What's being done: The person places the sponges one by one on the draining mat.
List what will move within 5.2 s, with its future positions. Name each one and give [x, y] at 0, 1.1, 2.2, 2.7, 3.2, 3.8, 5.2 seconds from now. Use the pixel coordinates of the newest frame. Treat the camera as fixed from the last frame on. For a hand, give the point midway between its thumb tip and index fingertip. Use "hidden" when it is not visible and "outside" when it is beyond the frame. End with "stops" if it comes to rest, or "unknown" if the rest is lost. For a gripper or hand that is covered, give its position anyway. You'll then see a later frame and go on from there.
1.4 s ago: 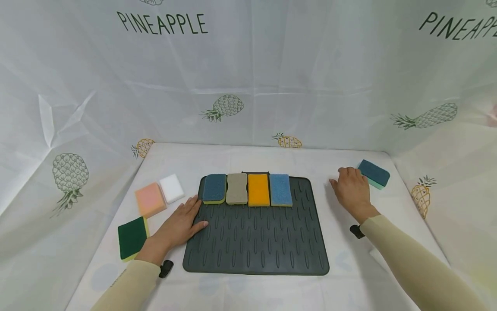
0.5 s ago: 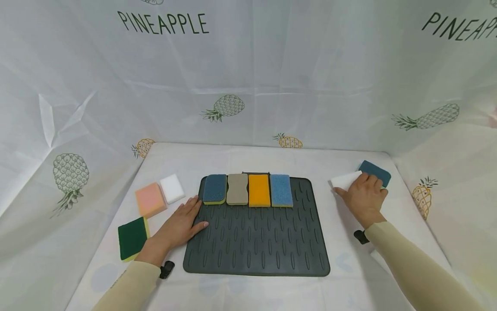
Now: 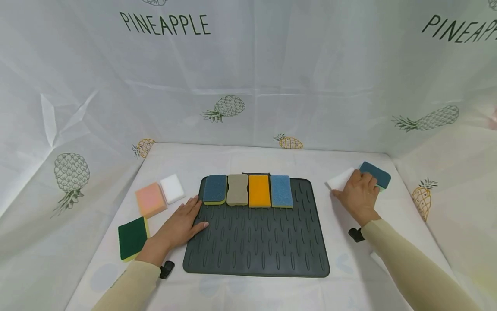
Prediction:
white sponge: [342, 180] [310, 187] [301, 191] stops
right hand: [349, 188] [317, 189] [307, 191] unknown

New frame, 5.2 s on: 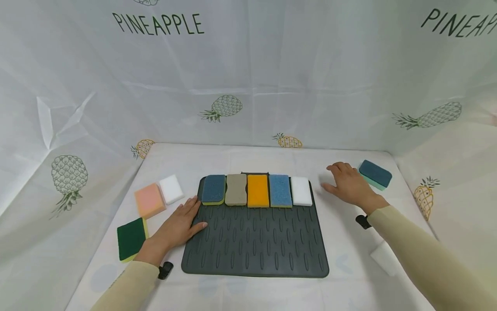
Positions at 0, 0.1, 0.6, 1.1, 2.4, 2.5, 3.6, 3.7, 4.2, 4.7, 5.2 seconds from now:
dark blue and mint sponge: [375, 175] [375, 175] [365, 168] [360, 168] [380, 179] [381, 177] [369, 169] [366, 169] [349, 166] [309, 168] [247, 199]
right hand: [330, 178] [336, 176] [369, 168] [367, 171] [394, 184] [395, 183] [380, 176] [378, 175] [360, 170] [318, 172] [253, 201]

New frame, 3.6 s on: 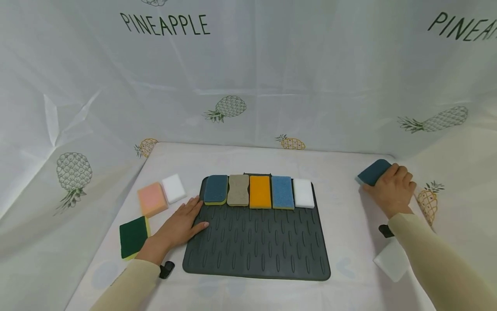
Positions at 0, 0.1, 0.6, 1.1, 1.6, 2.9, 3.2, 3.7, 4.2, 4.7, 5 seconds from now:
dark blue and mint sponge: [374, 172] [370, 171] [353, 169] [313, 170] [249, 199] [206, 234] stops
right hand: [385, 179] [382, 178] [364, 172] [322, 174] [256, 202] [209, 236] [208, 237] [208, 237] [223, 226] [276, 214] [315, 223]

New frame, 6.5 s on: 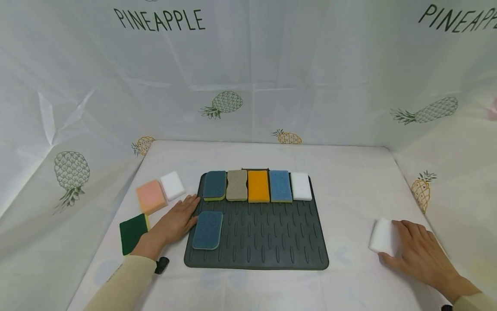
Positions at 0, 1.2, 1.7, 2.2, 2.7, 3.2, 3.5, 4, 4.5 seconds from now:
white sponge: [384, 237] [315, 189] [259, 209] [235, 229] stops
right hand: [396, 243] [325, 191] [263, 211] [238, 232] [235, 232] [234, 233] [234, 233] [250, 220] [319, 198]

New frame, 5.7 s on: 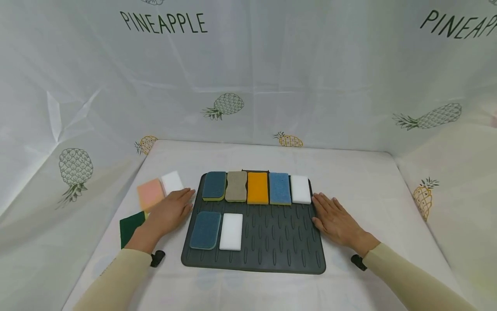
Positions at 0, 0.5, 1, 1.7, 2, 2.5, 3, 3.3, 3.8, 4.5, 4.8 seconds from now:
white sponge: [172, 182] [177, 183] [176, 184] [175, 182] [175, 182] [186, 175] [236, 198] [253, 220] [256, 230] stops
left hand: [191, 201] [172, 182] [168, 183] [169, 183] [168, 186] [179, 177] [232, 200] [251, 221] [256, 232] unknown

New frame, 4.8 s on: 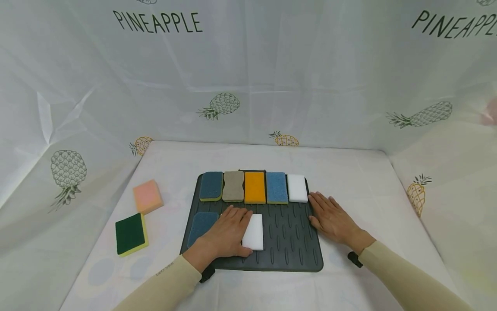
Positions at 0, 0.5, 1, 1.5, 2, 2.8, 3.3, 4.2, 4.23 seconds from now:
pink and orange sponge: [148, 196] [148, 196] [148, 196] [148, 196] [152, 195] [153, 193] [154, 190] [181, 175] [183, 174]
left hand: [253, 235] [252, 234] [251, 231] [181, 187] [143, 195] [145, 194] [144, 194] [171, 179] [174, 178]

